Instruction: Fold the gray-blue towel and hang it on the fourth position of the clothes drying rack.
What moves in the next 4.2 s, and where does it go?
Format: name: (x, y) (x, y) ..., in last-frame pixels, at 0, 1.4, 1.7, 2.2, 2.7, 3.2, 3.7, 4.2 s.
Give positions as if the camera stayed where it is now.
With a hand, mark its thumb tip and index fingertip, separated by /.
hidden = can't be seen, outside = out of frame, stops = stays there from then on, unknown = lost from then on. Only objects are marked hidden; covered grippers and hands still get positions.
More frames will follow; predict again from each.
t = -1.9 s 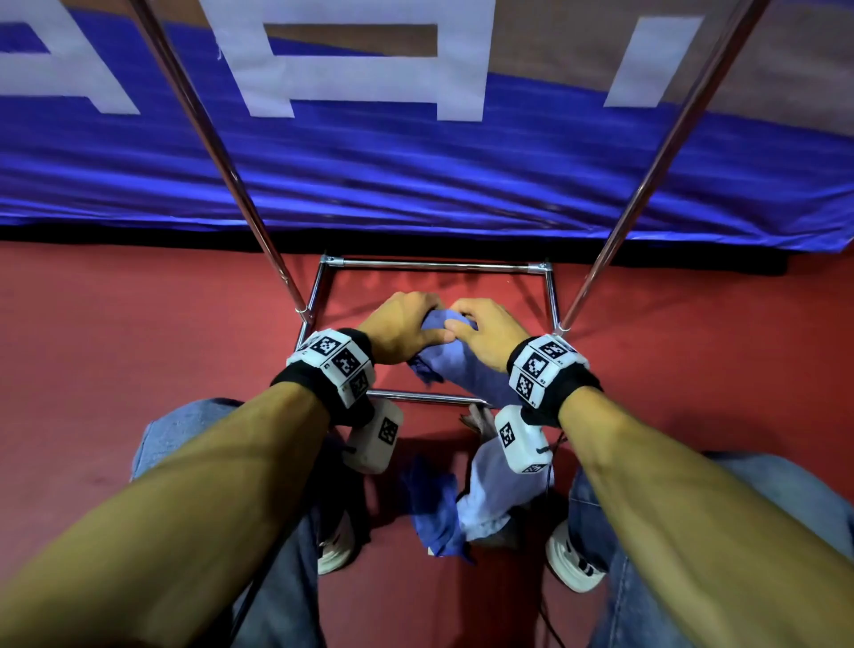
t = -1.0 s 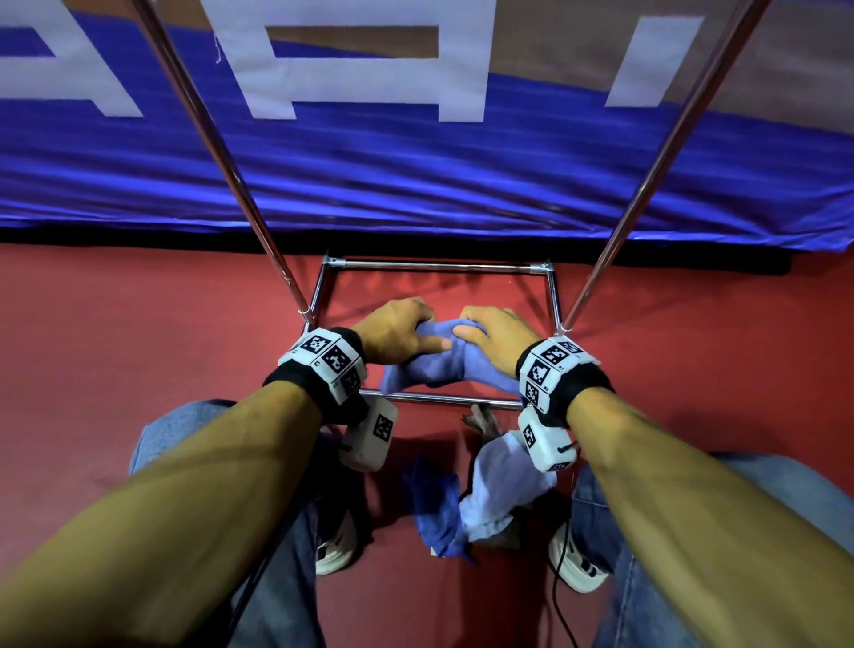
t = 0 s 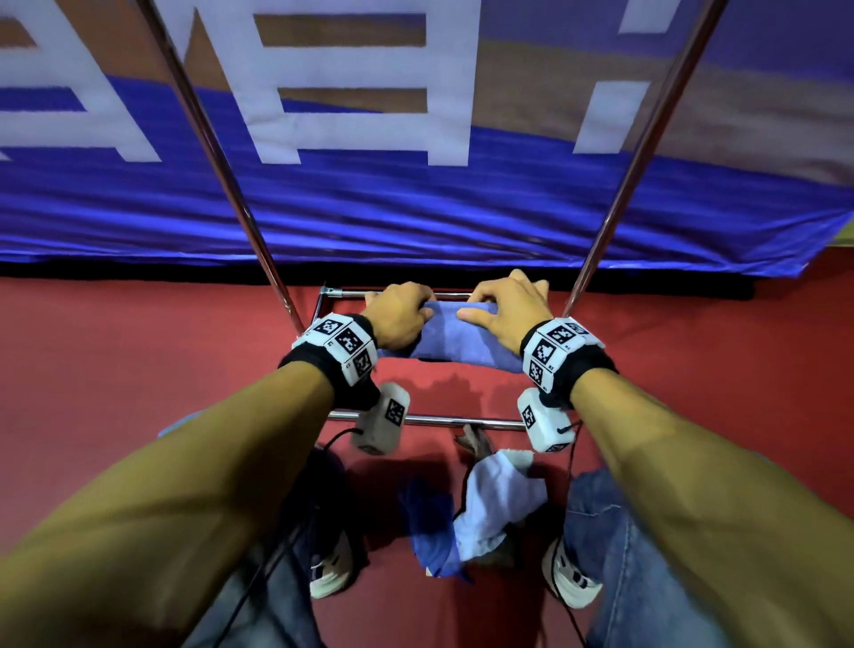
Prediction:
gray-blue towel: (451, 334) outside outside outside outside outside outside outside
left hand: (428, 308)/(429, 315) outside outside outside outside outside outside outside
right hand: (454, 310)/(471, 315) outside outside outside outside outside outside outside

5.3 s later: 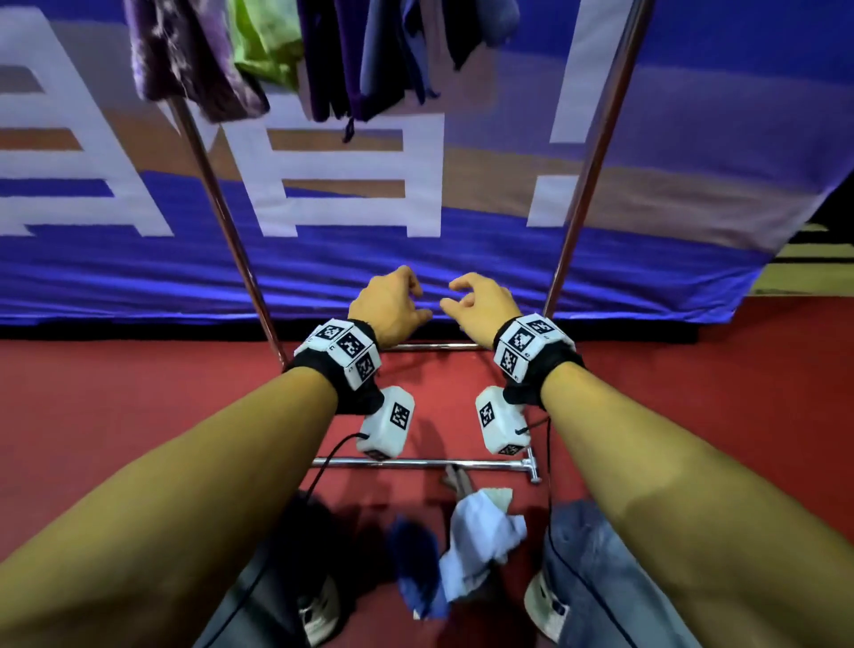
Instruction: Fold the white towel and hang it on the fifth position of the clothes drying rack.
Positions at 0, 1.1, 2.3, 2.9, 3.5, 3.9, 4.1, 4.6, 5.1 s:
white towel: (476, 540) (476, 540) (469, 538) (456, 476) (429, 419) (427, 409) (428, 409) (423, 401) (412, 397)
left hand: (431, 314)/(418, 296) (431, 452)/(425, 441) (463, 514)/(455, 514) (447, 448)/(440, 446) (422, 386)/(416, 385) (427, 377)/(417, 378) (421, 384)/(415, 383) (418, 381)/(410, 377) (405, 381)/(395, 372)
right hand: (442, 300)/(450, 289) (451, 439)/(455, 437) (468, 505)/(463, 503) (460, 446)/(464, 445) (439, 389)/(443, 385) (440, 378)/(444, 377) (439, 378)/(445, 377) (437, 377)/(440, 376) (449, 381)/(449, 376)

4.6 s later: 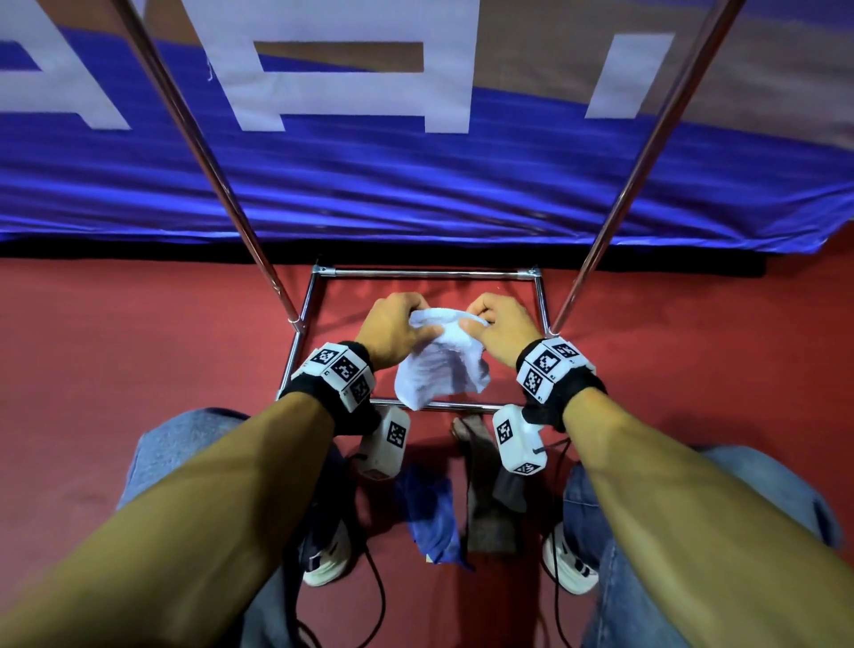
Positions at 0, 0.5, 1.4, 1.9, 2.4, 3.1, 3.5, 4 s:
white towel: (443, 355) (430, 349) (442, 362) (449, 362) (460, 341) (445, 318) (446, 332) (452, 343)
left hand: (437, 328)/(427, 323) (420, 328)/(407, 317) (442, 324)/(437, 326) (429, 285)/(445, 316) (404, 260)/(450, 324) (379, 248)/(432, 290) (390, 250)/(439, 294) (415, 259)/(453, 300)
right hand: (462, 323)/(466, 323) (476, 328)/(478, 322) (454, 330)/(451, 302) (461, 315)/(460, 310) (477, 296)/(472, 297) (489, 296)/(474, 305) (494, 262)/(455, 312) (496, 258)/(448, 309)

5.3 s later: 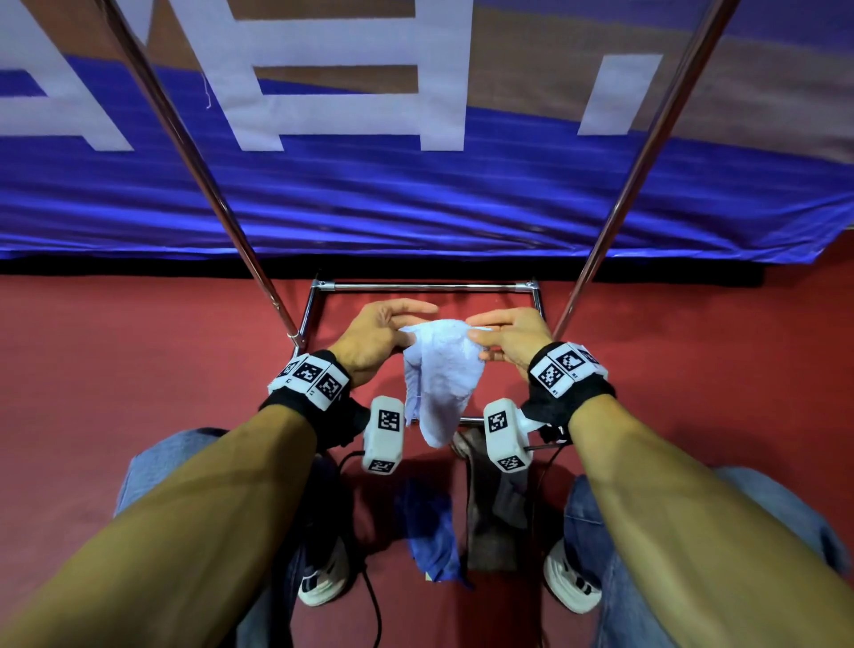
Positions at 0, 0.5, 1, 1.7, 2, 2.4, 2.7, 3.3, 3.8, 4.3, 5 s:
white towel: (442, 373) (437, 363) (444, 362) (447, 366) (444, 371) (444, 367) (443, 363) (446, 358) (443, 347) (457, 345) (440, 342)
left hand: (410, 347)/(436, 315) (402, 326)/(413, 314) (393, 321)/(421, 328) (426, 330)/(442, 317) (432, 333)/(446, 317) (441, 332)/(441, 314) (446, 335)/(442, 310) (438, 321)/(434, 299) (443, 320)/(442, 313) (420, 284)/(452, 319) (435, 324)/(423, 294)
right hand: (467, 337)/(466, 326) (468, 331)/(473, 333) (476, 318)/(480, 322) (462, 324)/(470, 323) (456, 329)/(462, 325) (463, 311)/(454, 322) (451, 329)/(459, 315) (452, 326)/(462, 322) (442, 328)/(448, 317) (461, 318)/(464, 312) (445, 339)/(449, 331)

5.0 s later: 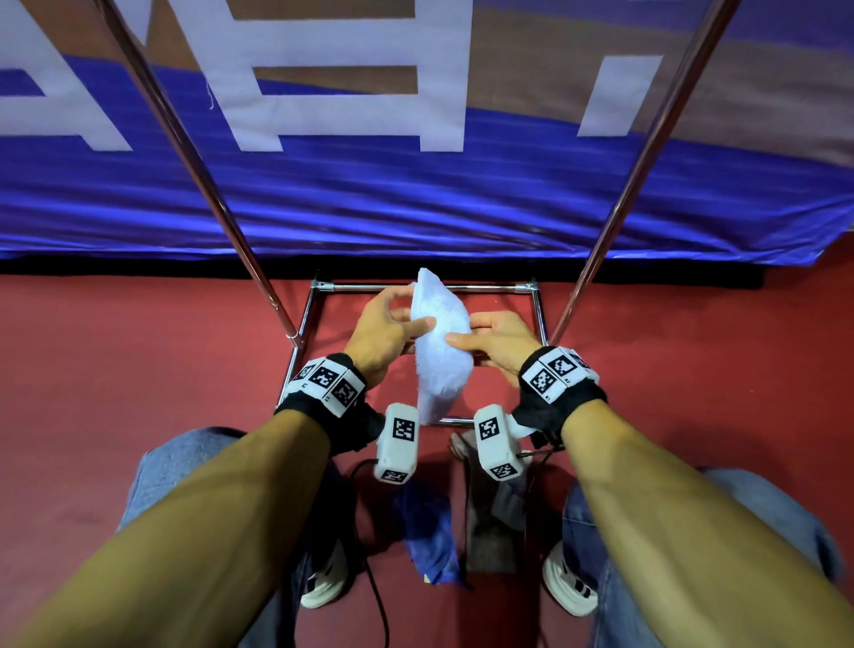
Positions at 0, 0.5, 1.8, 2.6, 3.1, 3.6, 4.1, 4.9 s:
white towel: (439, 343) (454, 368) (450, 354) stops
left hand: (434, 325)/(423, 296) (436, 326)/(448, 317) (438, 333)/(436, 335) (430, 342)/(436, 339) (432, 339)/(443, 332) (433, 339)/(441, 332) (439, 343)/(442, 339) (435, 337)/(433, 323)
right hand: (445, 341)/(449, 332) (453, 344)/(452, 349) (458, 336)/(456, 328) (472, 341)/(460, 337) (455, 341)/(450, 326) (455, 342)/(463, 328) stops

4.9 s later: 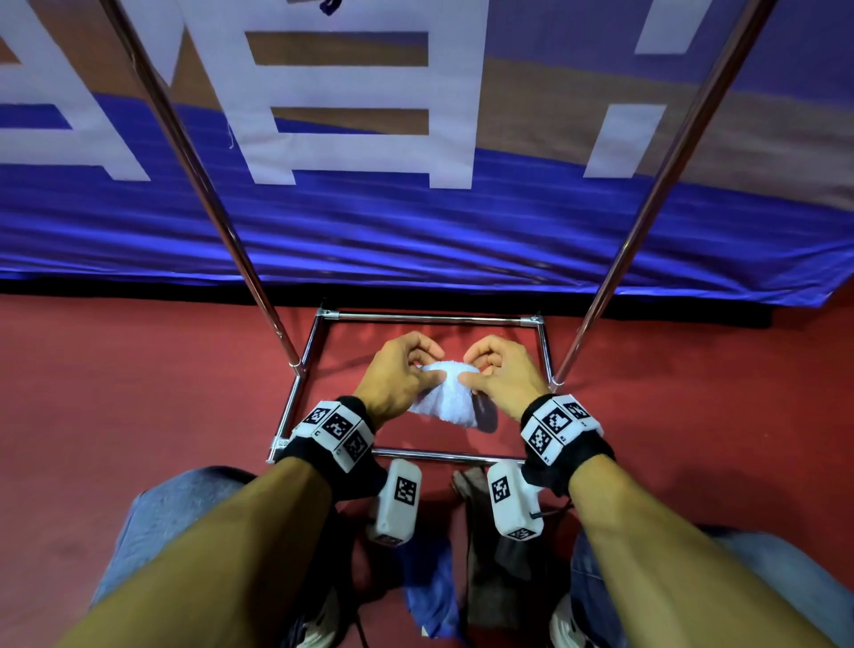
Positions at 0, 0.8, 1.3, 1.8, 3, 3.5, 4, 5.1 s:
white towel: (451, 393) (453, 393) (452, 393) (452, 393) (514, 265) outside hidden outside
left hand: (440, 375)/(439, 360) (404, 313)/(438, 355) (402, 312)/(436, 356) (403, 313)/(436, 355) (504, 191)/(500, 212) outside outside unknown
right hand: (463, 379)/(467, 364) (511, 309)/(470, 353) (513, 309)/(469, 353) (516, 308)/(471, 353) (523, 201)/(522, 211) outside outside unknown

